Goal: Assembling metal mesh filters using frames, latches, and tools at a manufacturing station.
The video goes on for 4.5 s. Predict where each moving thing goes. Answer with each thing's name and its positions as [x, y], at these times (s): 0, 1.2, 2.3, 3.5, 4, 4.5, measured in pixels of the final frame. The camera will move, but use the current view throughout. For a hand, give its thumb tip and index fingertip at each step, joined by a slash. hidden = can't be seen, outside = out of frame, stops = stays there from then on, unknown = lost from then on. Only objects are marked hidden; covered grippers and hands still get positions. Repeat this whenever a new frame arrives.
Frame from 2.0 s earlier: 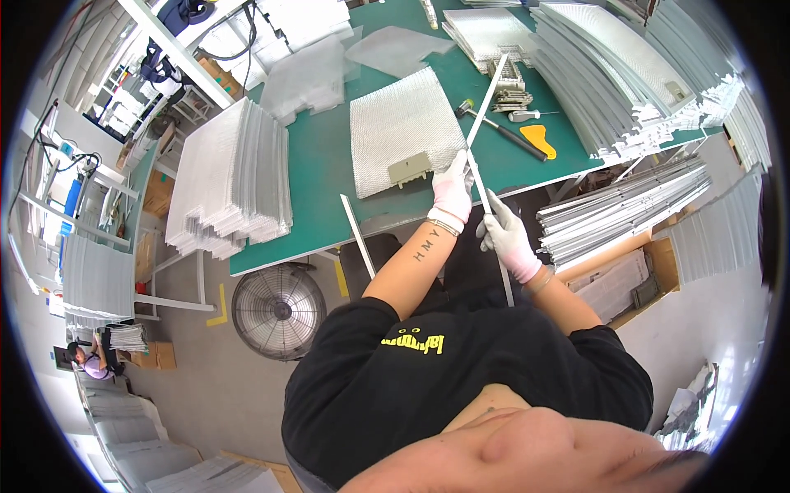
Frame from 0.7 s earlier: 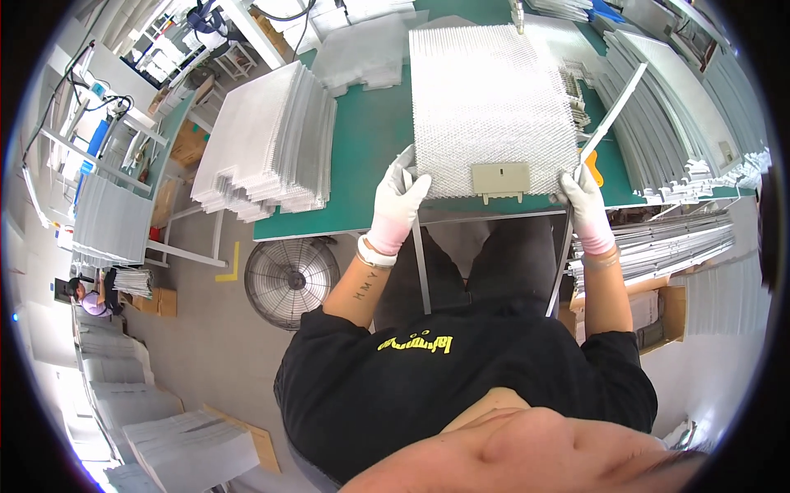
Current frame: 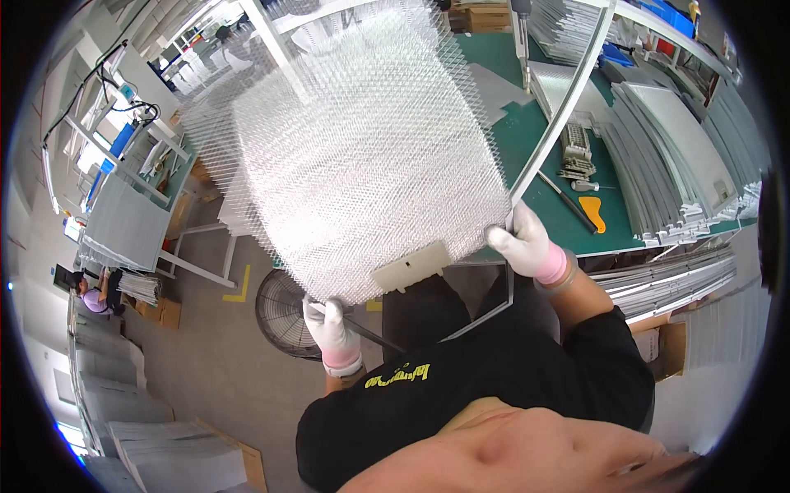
silver mesh filter panel with latch: [370, 160] [489, 62] [482, 115] [478, 149] stops
bendable aluminium frame strip: [510, 265] [549, 192] [561, 157] [549, 189] [552, 173] [552, 175]
left hand: [330, 295]/[316, 273] [404, 142]/[390, 121] [432, 189]/[428, 170] [409, 169]/[406, 158] [385, 143]/[388, 133] [384, 146]/[384, 135]
right hand: [489, 228]/[479, 185] [558, 141]/[562, 117] [536, 181]/[540, 161] [559, 153]/[557, 132] [566, 134]/[566, 115] [563, 128]/[563, 116]

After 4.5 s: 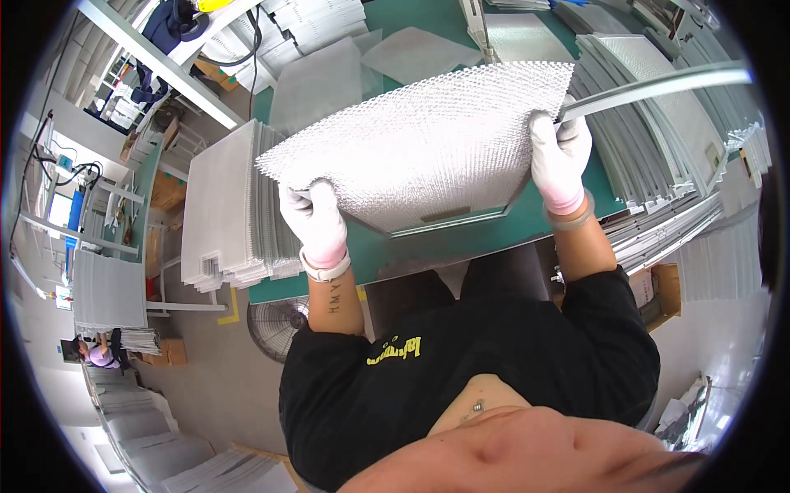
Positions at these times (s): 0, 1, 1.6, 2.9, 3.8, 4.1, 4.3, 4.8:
silver mesh filter panel with latch: [426, 148] [434, 165] [429, 179] [434, 169] [427, 171] [443, 218] [477, 283] [485, 305]
bendable aluminium frame strip: [523, 182] [515, 182] [521, 174] [532, 142] [521, 144] [498, 173] [536, 215] [546, 238]
left hand: [315, 181]/[312, 168] [343, 181]/[332, 165] [328, 193]/[328, 170] [351, 177]/[336, 164] [350, 181]/[344, 169] [362, 267]/[375, 252] [414, 309]/[433, 280] [405, 268]/[417, 245]
right hand: [530, 115]/[529, 99] [527, 141]/[528, 123] [541, 125]/[534, 106] [476, 209]/[523, 155] [520, 175]/[511, 158] [563, 177]/[554, 173] [577, 262]/[591, 267] [612, 285]/[584, 287]

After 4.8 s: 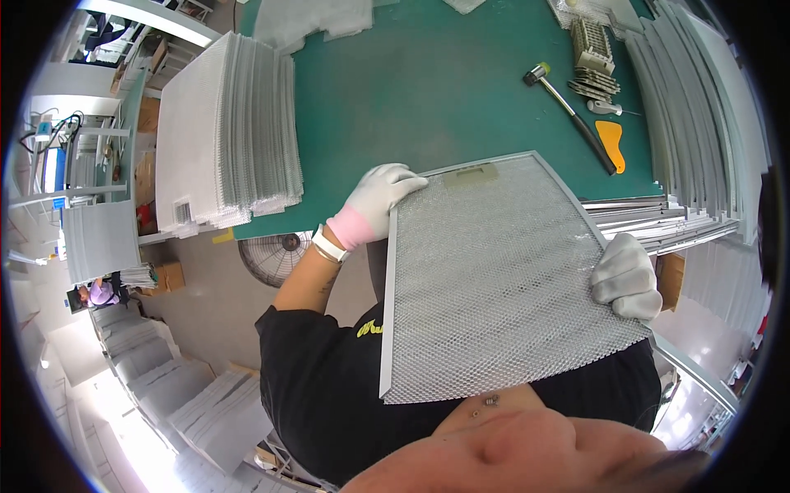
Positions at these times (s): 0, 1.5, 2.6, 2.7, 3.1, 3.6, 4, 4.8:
silver mesh filter panel with latch: [500, 283] [520, 178] [475, 130] [473, 130] [461, 166] [428, 158] [438, 143] [425, 135]
bendable aluminium frame strip: [588, 222] [618, 149] [604, 153] [601, 153] [579, 193] [578, 191] [578, 177] [568, 174]
left hand: [410, 209]/[426, 183] [328, 273]/[344, 219] [338, 119]/[330, 109] [344, 125]/[338, 112] [359, 128]/[339, 103] [348, 98]/[262, 90] [322, 96]/[266, 72] [314, 97]/[263, 64]
right hand: [646, 318]/[616, 302] [635, 178]/[619, 161] [633, 98]/[624, 58] [632, 99]/[613, 64] [589, 130]/[563, 99] [538, 99]/[455, 67] [537, 73]/[452, 40] [536, 64]/[442, 29]

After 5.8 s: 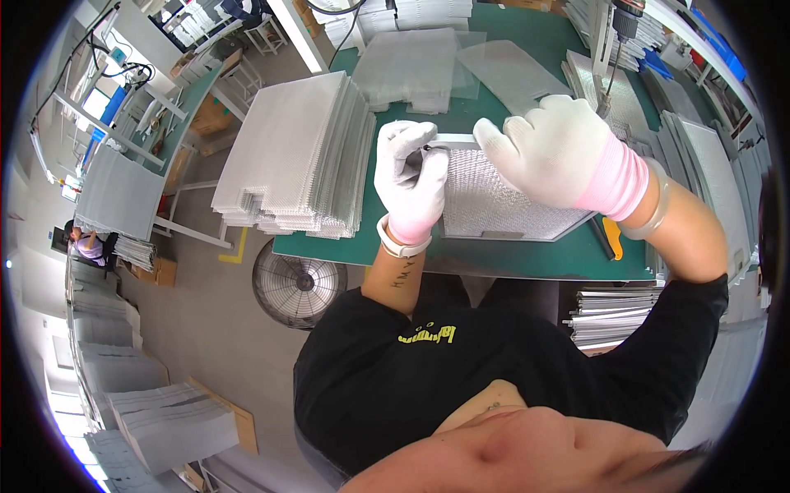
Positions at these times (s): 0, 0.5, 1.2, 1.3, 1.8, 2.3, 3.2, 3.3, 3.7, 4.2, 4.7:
silver mesh filter panel with latch: [494, 200] [478, 223] [492, 194] [502, 193] [510, 166] [514, 235] [496, 254] [494, 265] [495, 269] [510, 252] [509, 251]
bendable aluminium frame strip: [580, 222] [614, 146] [566, 216] [574, 214] [589, 176] [577, 245] [565, 245] stops
orange plastic scraper: [614, 238] [614, 238] [614, 238] [614, 238] [614, 238] [611, 234] [504, 197] [484, 186] [473, 177] [484, 176] [480, 177]
left hand: [442, 150]/[430, 127] [444, 152]/[437, 127] [445, 157]/[439, 134] [450, 158]/[442, 134] [409, 109]/[401, 88] [463, 159]/[460, 142] [461, 171]/[457, 152] [462, 171]/[463, 151] [462, 180]/[458, 153] [471, 185]/[463, 149] [468, 193]/[460, 152]
right hand: [509, 150]/[502, 129] [475, 161]/[478, 141] [522, 164]/[530, 142] [544, 165]/[552, 144] [649, 178]/[646, 162] [614, 248]/[618, 225] [508, 218]/[515, 196] [485, 209]/[492, 187] [472, 199]/[477, 180] [481, 197]/[483, 179] [477, 200]/[478, 183]

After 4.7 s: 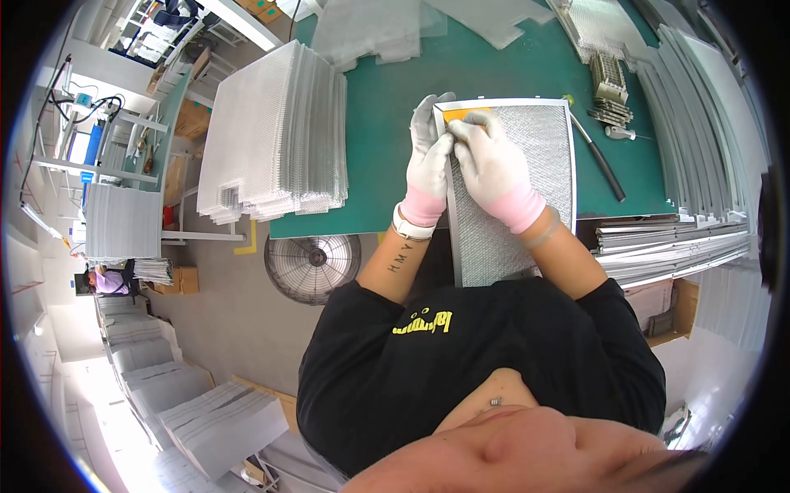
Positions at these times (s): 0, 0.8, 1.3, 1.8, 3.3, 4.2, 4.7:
silver mesh filter panel with latch: [509, 197] [499, 197] [503, 199] [507, 202] [466, 69] [476, 65] [471, 65]
bendable aluminium frame strip: [574, 185] [576, 168] [583, 168] [591, 168] [472, 41] [485, 34] [481, 30]
orange plastic scraper: [459, 118] [466, 104] [464, 110] [461, 116] [648, 162] stops
black-handled mallet: [592, 147] [592, 147] [592, 147] [592, 147] [684, 125] [651, 128] [721, 96]
right hand: [461, 145]/[458, 125] [497, 117]/[471, 92] [496, 121]/[468, 97] [504, 128]/[479, 102] [693, 199]/[695, 152] [689, 205]/[691, 149] [716, 187]/[728, 133]

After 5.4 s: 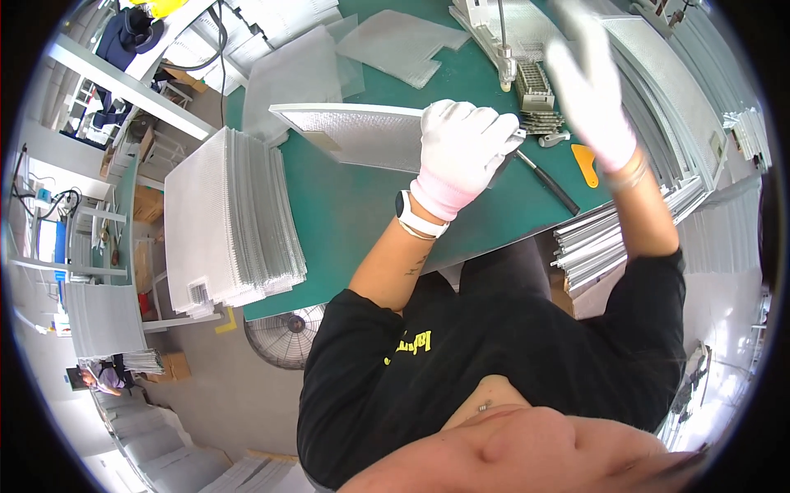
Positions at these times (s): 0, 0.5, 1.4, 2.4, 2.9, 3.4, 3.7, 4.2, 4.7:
silver mesh filter panel with latch: [385, 136] [392, 131] [358, 144] [384, 164] [432, 239] [477, 266] [486, 275] [494, 280] hidden
bendable aluminium frame strip: [385, 108] [392, 101] [358, 154] [384, 161] [478, 213] [473, 229] [491, 244] [499, 265] hidden
orange power screwdriver with grey screw feeder: [496, 25] [500, 21] [489, 15] [546, 8] [710, 76] [448, 95] [418, 168] [387, 221] [454, 226]
left hand: [515, 141]/[513, 128] [529, 129]/[507, 126] [523, 138]/[513, 134] [496, 213]/[481, 208] [391, 237]/[387, 211] [454, 237]/[436, 237] [456, 256]/[443, 245] [470, 273]/[465, 252] [407, 258]/[437, 239]

